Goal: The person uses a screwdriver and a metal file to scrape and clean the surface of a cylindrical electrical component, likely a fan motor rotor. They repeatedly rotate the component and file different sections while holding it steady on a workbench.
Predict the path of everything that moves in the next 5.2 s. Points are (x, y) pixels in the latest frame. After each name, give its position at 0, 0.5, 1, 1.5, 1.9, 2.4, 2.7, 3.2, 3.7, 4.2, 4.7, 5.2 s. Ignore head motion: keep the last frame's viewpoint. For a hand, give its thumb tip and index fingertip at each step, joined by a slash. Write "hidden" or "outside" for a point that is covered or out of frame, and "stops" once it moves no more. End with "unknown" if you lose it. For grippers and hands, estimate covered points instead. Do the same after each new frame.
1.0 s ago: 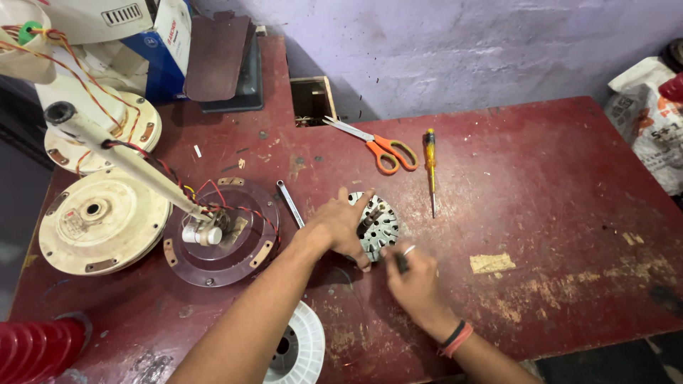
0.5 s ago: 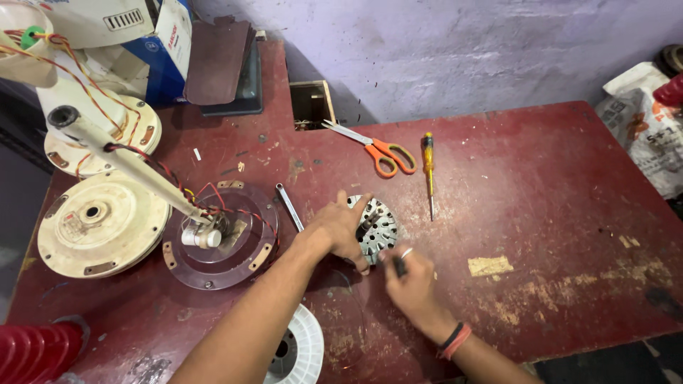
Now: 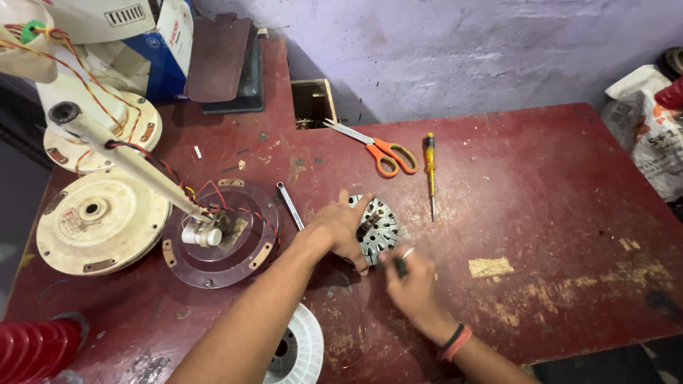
small black-handled tool: (399, 266) (403, 261) (405, 259) (410, 256) (393, 282) (420, 257) (399, 269) (398, 276) (402, 272) stops
left hand: (360, 274)/(367, 191) (361, 274)/(366, 190) (362, 275)/(365, 190) (365, 276)/(364, 191) (368, 274)/(361, 190) (381, 246)/(357, 190) (368, 245)/(363, 188) (364, 245)/(381, 201) (364, 244)/(379, 197) (367, 241)/(374, 197) (368, 241)/(374, 198) (367, 243)/(369, 195)
right hand: (390, 249)/(391, 249) (391, 246)/(393, 247) (391, 247)/(392, 247) (393, 249)/(395, 250) (383, 267)/(382, 265) (412, 251)/(412, 249) (387, 265)/(390, 254) (382, 272)/(386, 260) (386, 261)/(385, 253) (388, 254)/(395, 259) (389, 251)/(389, 254) (389, 251)/(387, 249)

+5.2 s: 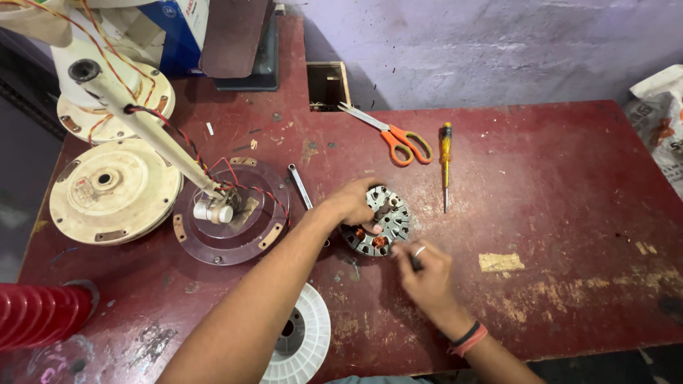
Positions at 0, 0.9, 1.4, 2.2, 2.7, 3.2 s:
small black-handled tool: (414, 260) (407, 268) (419, 254) (416, 257) (425, 246) (423, 249)
left hand: (377, 232)/(381, 184) (371, 237)/(359, 189) (369, 238)/(358, 189) (368, 233)/(358, 189) (369, 236)/(358, 186) (374, 241)/(358, 207)
right hand: (399, 241)/(397, 240) (391, 257)/(391, 252) (404, 249)/(401, 242) (401, 249)/(400, 247) (404, 244)/(404, 243) (406, 244)/(407, 243)

